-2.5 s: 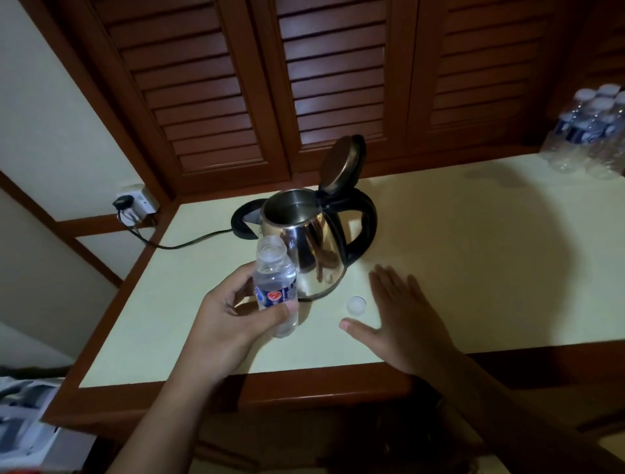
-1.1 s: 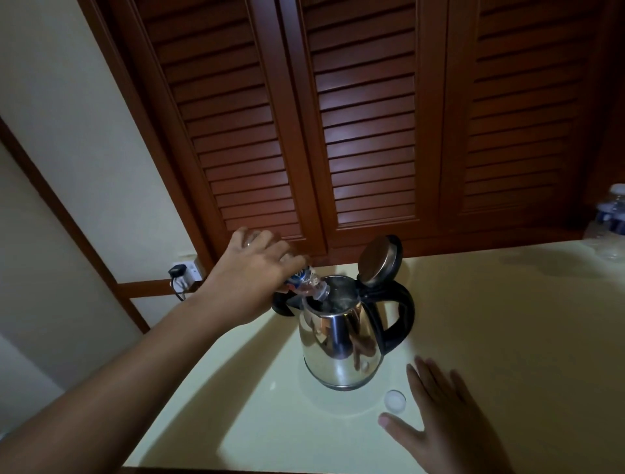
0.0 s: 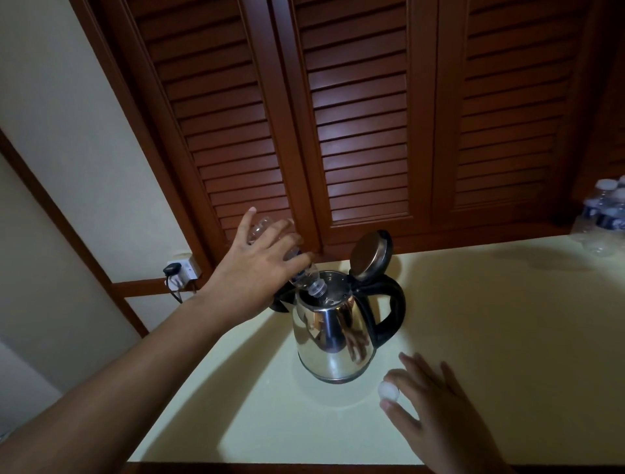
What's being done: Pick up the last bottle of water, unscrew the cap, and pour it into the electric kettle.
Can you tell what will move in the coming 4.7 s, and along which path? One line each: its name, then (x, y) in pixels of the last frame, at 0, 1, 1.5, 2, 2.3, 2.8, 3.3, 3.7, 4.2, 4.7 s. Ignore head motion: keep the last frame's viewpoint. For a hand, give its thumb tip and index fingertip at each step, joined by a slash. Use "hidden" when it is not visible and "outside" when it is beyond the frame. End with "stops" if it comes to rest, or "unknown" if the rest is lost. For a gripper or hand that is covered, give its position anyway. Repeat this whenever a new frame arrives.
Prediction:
clear water bottle with blue label: (287, 256) (270, 264) (329, 398) (341, 402) (341, 402) (339, 413) (332, 409) (335, 396) (365, 362) (467, 322)
white bottle cap: (389, 391) (389, 391) (391, 391) (394, 396) (394, 396) (394, 387) (394, 378) (396, 358) hidden hidden
left hand: (274, 276)/(304, 256) (286, 272)/(268, 242) (352, 412)/(348, 372) (363, 416)/(364, 370) (361, 412)/(364, 371) (352, 391)/(349, 408) (350, 389)/(368, 421) (360, 369)/(401, 435) (381, 326)/(387, 367) (477, 344)/(489, 312)
right hand: (385, 407)/(389, 395) (388, 407)/(389, 393) (387, 407)/(387, 379) (387, 416)/(391, 390) (391, 414)/(393, 394) (398, 402)/(385, 375) (398, 388)/(376, 357) (387, 375)/(373, 337) (408, 287)/(434, 328) (510, 260)/(494, 287)

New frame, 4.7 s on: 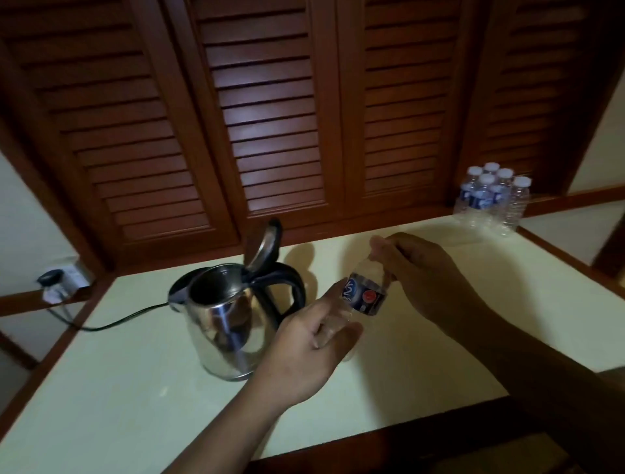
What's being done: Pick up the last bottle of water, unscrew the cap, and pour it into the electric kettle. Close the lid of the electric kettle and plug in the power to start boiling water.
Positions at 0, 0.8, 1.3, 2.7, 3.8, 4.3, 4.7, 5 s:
clear water bottle with blue label: (357, 301) (497, 226) (489, 220) (485, 216) hidden hidden hidden hidden
white bottle cap: hidden (517, 191) (503, 188) (481, 203) hidden hidden hidden hidden
left hand: (358, 321)/(366, 290) (529, 233)/(512, 217) (529, 212)/(507, 206) (469, 181)/(474, 190) (397, 326)/(369, 301) (254, 372)/(240, 340) (189, 343)/(172, 315) (190, 329)/(169, 297)
right hand: (379, 239)/(373, 266) (549, 205)/(544, 197) (517, 220)/(523, 202) (518, 185)/(500, 184) (418, 317)/(393, 288) (321, 299)/(314, 271) (260, 261)/(271, 239) (246, 259)/(253, 237)

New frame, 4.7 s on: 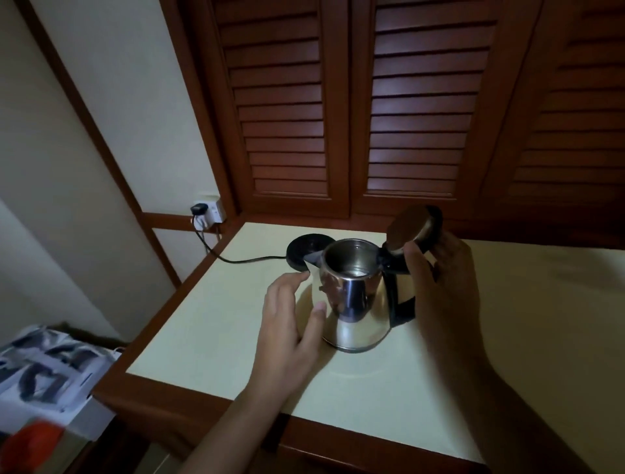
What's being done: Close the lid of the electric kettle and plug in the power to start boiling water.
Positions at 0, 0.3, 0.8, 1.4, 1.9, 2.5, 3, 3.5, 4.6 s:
steel electric kettle with black handle: (354, 295) (354, 295) (354, 295) (354, 295) (354, 295) (348, 297) (310, 228) (311, 220) (310, 219)
left hand: (318, 304)/(309, 275) (321, 292)/(310, 258) (313, 292)/(300, 259) (336, 307)/(292, 252) (343, 325)/(305, 265) (368, 326)/(334, 269) (323, 246)/(292, 204) (308, 224)/(289, 198) (308, 226)/(296, 213)
right hand: (411, 249)/(427, 229) (397, 243)/(408, 222) (336, 272)/(342, 252) (311, 278)/(338, 265) (404, 269)/(406, 228) (403, 285)/(389, 270) (353, 223)/(350, 211) (346, 219)/(342, 209) (344, 213)/(334, 205)

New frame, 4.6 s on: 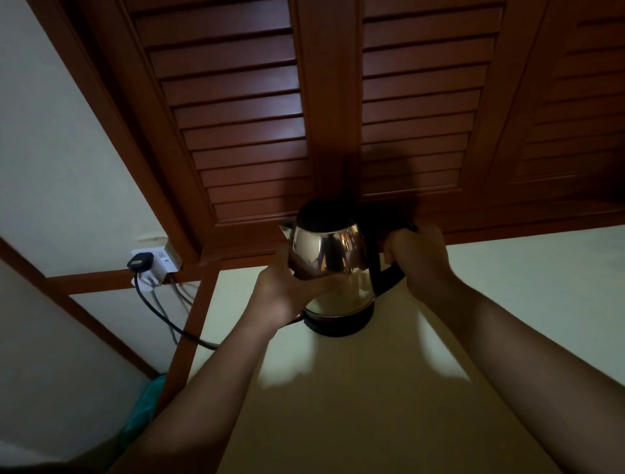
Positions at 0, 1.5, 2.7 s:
steel electric kettle with black handle: (332, 262) (338, 274) (338, 274)
left hand: (343, 281)/(310, 259) (352, 313)/(308, 260) (311, 339)/(313, 289)
right hand: (388, 251)/(384, 247) (381, 254)/(406, 208) (379, 267)/(393, 207)

